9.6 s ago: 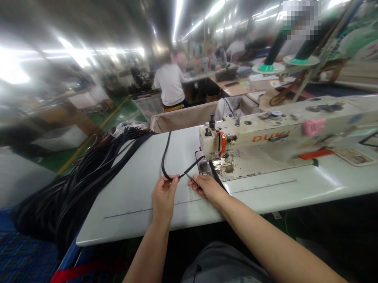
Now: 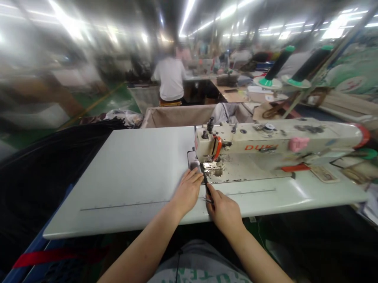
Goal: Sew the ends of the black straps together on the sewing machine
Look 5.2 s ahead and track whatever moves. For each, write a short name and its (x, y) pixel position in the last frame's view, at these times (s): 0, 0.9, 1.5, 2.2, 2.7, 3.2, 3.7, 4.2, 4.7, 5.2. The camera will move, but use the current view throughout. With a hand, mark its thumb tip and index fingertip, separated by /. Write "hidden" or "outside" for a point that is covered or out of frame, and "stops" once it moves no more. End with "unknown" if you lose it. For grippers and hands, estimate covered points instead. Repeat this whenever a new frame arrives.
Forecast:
black strap: (206, 180) (201, 167) (201, 167) (188, 140) (184, 142) (179, 147) (182, 154) (167, 180) (200, 202) (203, 202)
thread snips: (209, 200) (219, 202) (219, 202) (219, 203) (219, 205) (218, 203) (223, 203) (291, 220) (319, 247) (347, 272)
left hand: (198, 183)/(205, 177) (198, 178)/(203, 171) (193, 166)/(199, 166) (197, 163)/(200, 162) (196, 166)/(197, 166) (197, 173)/(198, 171) (203, 181)/(203, 179) (203, 188)/(202, 185) (200, 191)/(202, 186) (204, 190)/(209, 185)
right hand: (210, 197)/(208, 184) (217, 199)/(210, 195) (216, 198)/(211, 195) (216, 198)/(211, 195) (216, 198)/(211, 196) (216, 198)/(211, 196) (217, 198)/(212, 196) (283, 210)/(265, 208) outside/(363, 271) (328, 250)/(322, 250)

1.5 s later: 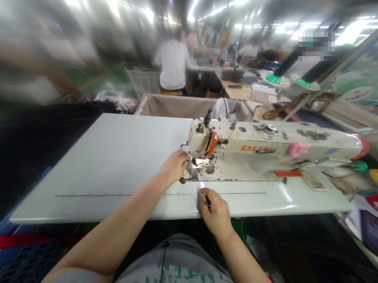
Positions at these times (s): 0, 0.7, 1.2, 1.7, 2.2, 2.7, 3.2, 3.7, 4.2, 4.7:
black strap: (193, 162) (183, 132) (178, 135) (172, 139) (174, 147) (155, 172) (188, 198) (191, 198) (187, 195) (186, 195)
black strap: hidden hidden hidden hidden hidden hidden hidden hidden (347, 282) (336, 269)
thread snips: (207, 200) (207, 202) (206, 203) (206, 201) (211, 202) (277, 225) (299, 251) (319, 275) (324, 279) (310, 265)
left hand: (185, 161)/(191, 161) (189, 158)/(193, 157) (188, 161)/(190, 160) (189, 168)/(190, 166) (193, 176)/(193, 175) (192, 184)/(192, 181) (189, 187)/(192, 182) (194, 187)/(199, 182) (189, 183)/(191, 179) (186, 183)/(190, 178)
right hand: (205, 195)/(200, 192) (205, 196)/(200, 192) (205, 196)/(199, 194) (204, 196)/(200, 193) (206, 196)/(201, 193) (270, 215)/(252, 210) (356, 279)/(334, 275) (306, 253)/(300, 252) (306, 251)/(293, 250) (298, 243)/(287, 244)

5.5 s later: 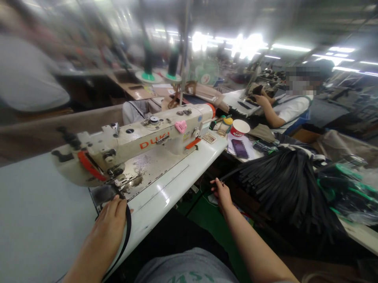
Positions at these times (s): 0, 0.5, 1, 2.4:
black strap: (128, 226) (131, 219) (136, 221) (99, 176)
black strap: (230, 175) (219, 173) (194, 185) (162, 184)
thread snips: (222, 183) (216, 180) hidden (170, 207)
right hand: (215, 176)/(212, 181) (207, 175)/(205, 178) (183, 192)/(184, 187) (161, 202)/(167, 189)

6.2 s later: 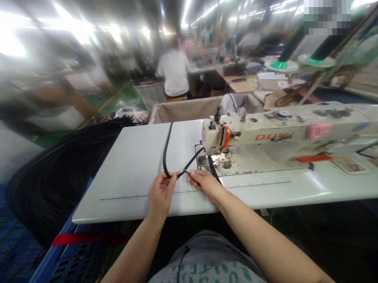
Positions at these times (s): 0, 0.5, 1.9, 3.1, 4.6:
black strap: (165, 157) (166, 157) (107, 156) (121, 142) (121, 142)
black strap: (213, 168) (211, 163) (206, 151) (213, 171) (209, 159)
thread snips: (190, 175) (213, 186) (219, 188) (217, 191) (227, 189)
left hand: (176, 176)/(173, 175) (171, 179)/(169, 179) (63, 241)/(63, 242) (208, 180)/(212, 170) (216, 182)/(212, 168)
right hand: (189, 168)/(188, 180) (217, 184)/(213, 172) (217, 185)/(215, 174) (218, 187)/(216, 174) (224, 186)/(219, 185)

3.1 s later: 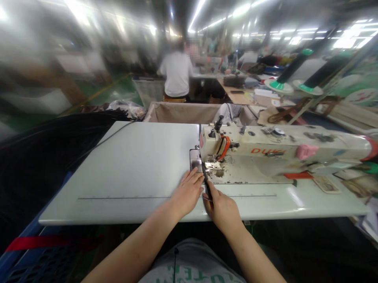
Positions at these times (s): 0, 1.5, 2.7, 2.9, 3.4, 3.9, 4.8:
black strap: (206, 178) (203, 165) (203, 165) (202, 164) (181, 140) (168, 147) (171, 158)
thread snips: (207, 199) (218, 198) (220, 200) (220, 201) (220, 202) (219, 202) (223, 198)
left hand: (200, 187)/(205, 177) (207, 190)/(205, 175) (198, 160)/(203, 159) (201, 158)/(205, 156) (196, 163)/(197, 163) (196, 169)/(198, 169) (205, 187)/(205, 182)
right hand: (208, 195)/(208, 182) (215, 195)/(210, 192) (216, 196)/(211, 194) (216, 197)/(211, 195) (216, 196)/(211, 195) (215, 196)/(211, 195) (218, 194)/(213, 190)

